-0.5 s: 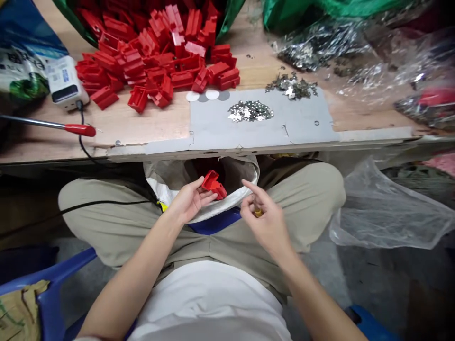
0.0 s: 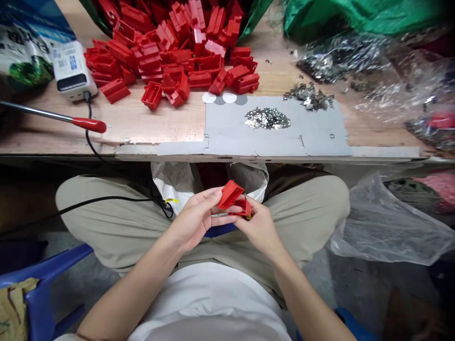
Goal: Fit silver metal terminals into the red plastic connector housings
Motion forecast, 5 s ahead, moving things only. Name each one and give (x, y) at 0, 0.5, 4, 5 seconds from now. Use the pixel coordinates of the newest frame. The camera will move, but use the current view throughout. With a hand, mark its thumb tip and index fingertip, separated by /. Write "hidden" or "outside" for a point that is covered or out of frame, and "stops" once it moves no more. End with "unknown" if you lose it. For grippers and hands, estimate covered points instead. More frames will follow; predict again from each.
red connector housing: (230, 194) (214, 187) hidden hidden
left hand: (222, 191)/(234, 190) (206, 184)/(217, 181) (210, 157)/(216, 162) unknown
right hand: (232, 216)/(227, 201) (240, 220)/(234, 201) (317, 243)/(318, 241) (320, 244)/(321, 242)

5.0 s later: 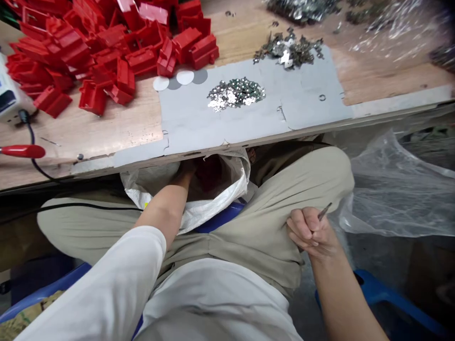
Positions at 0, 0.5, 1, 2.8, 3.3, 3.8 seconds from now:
yellow and grey utility knife: (323, 212) (324, 210) (328, 217) (327, 205) (322, 203) (323, 216)
right hand: (313, 235)/(315, 231) (313, 232)/(314, 229) (317, 239)/(317, 235) (322, 231)/(323, 233) (316, 225)/(320, 230) (313, 233)/(313, 231)

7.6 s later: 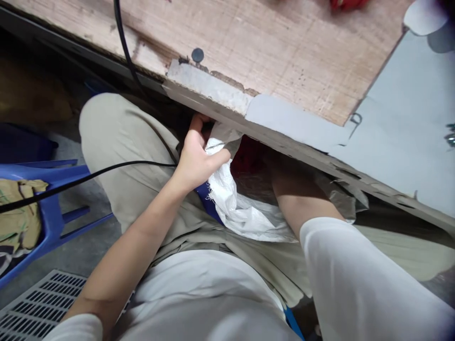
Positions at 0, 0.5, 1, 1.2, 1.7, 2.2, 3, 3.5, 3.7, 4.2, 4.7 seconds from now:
white woven sack: (249, 194) (248, 195) (272, 206) (268, 193) stops
red connector housing: hidden hidden (267, 177) (299, 214) (296, 205) (298, 203) (288, 223) (290, 224) (291, 229) (279, 224) (272, 221)
red connector housing: hidden hidden hidden hidden (310, 224) (314, 227) (305, 221) (323, 239) (323, 237) (307, 222) hidden
red connector housing: hidden hidden hidden hidden (328, 233) (343, 241) (329, 229) (323, 243) (330, 247) (347, 263) (306, 286)
left hand: (227, 151)/(218, 122) (219, 151)/(211, 122) (244, 172)/(244, 151) (305, 225)/(314, 203) (301, 191)/(305, 197) (295, 188)/(303, 190) (334, 209)/(307, 211) (342, 219)/(308, 214) (335, 214)/(307, 213) (302, 182)/(303, 209) (275, 196)/(285, 209)

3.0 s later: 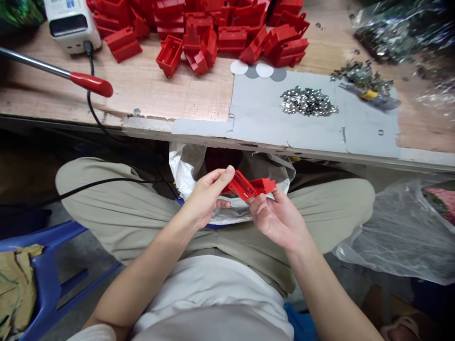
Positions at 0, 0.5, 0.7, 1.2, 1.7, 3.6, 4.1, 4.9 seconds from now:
red connector housing: (226, 188) (222, 185) (223, 187) (216, 187) (226, 196) (237, 220) (234, 206) (229, 216)
red connector housing: (242, 186) (242, 186) (241, 185) (230, 179) hidden hidden hidden (234, 202)
red connector housing: (264, 187) (268, 200) (270, 199) (276, 201) (247, 224) (254, 239) (247, 221) (243, 236)
red connector housing: hidden hidden hidden hidden hidden hidden (222, 167) (258, 199)
left hand: (237, 165)/(239, 178) (233, 167)/(236, 177) (229, 166)/(234, 177) (210, 156)/(230, 175) (219, 176)/(229, 183) (240, 185)/(234, 194) (237, 190)/(231, 197) (262, 227)/(259, 185)
right hand: (264, 181)/(252, 188) (261, 192)/(251, 190) (263, 190)/(251, 192) (267, 190)/(258, 196) (249, 209)/(230, 203) unknown

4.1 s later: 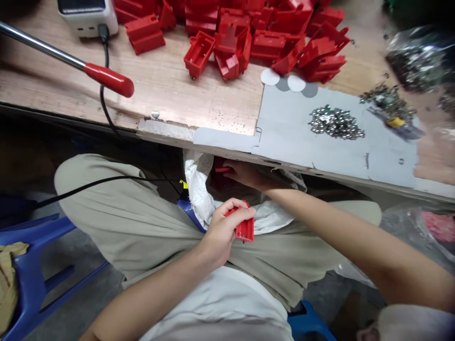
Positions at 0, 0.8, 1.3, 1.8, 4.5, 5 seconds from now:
red connector housing: (233, 212) (249, 243) (243, 237) (220, 210) (227, 112) (227, 112)
red connector housing: hidden (256, 229) (244, 214) (229, 194) (226, 86) (226, 86)
red connector housing: (245, 227) (260, 265) (251, 261) (242, 231) (250, 122) (250, 122)
red connector housing: (223, 170) (280, 225) (274, 226) (251, 181) (256, 79) (256, 79)
red connector housing: hidden (291, 208) (298, 220) (321, 209) (278, 115) (278, 115)
left hand: (255, 210)/(246, 215) (285, 257)/(284, 210) (280, 250)/(277, 219) (269, 210)/(255, 172) unknown
right hand: (225, 171)/(221, 167) (286, 233)/(316, 222) (291, 239)/(339, 228) unknown

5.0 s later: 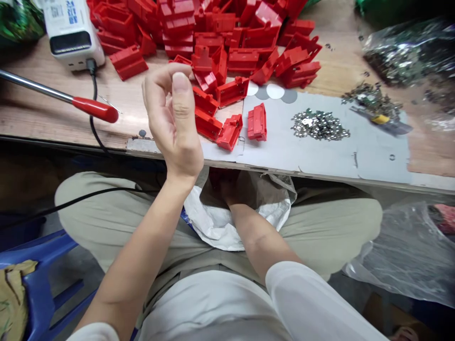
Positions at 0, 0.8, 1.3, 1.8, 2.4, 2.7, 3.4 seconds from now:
red connector housing: hidden (265, 211) (279, 226) (270, 228) (226, 203) (230, 207) (233, 215)
red connector housing: hidden (250, 198) (266, 206) (268, 202) (273, 202) (287, 198) (334, 217)
red connector housing: hidden hidden (254, 219) (248, 210) (267, 212) (274, 219) (306, 246)
left hand: (177, 88)/(186, 76) (248, 211)/(255, 193) (269, 238)/(281, 212) (260, 235)/(267, 234) (219, 204)/(217, 206) (224, 208)/(222, 209) (228, 214)/(226, 216)

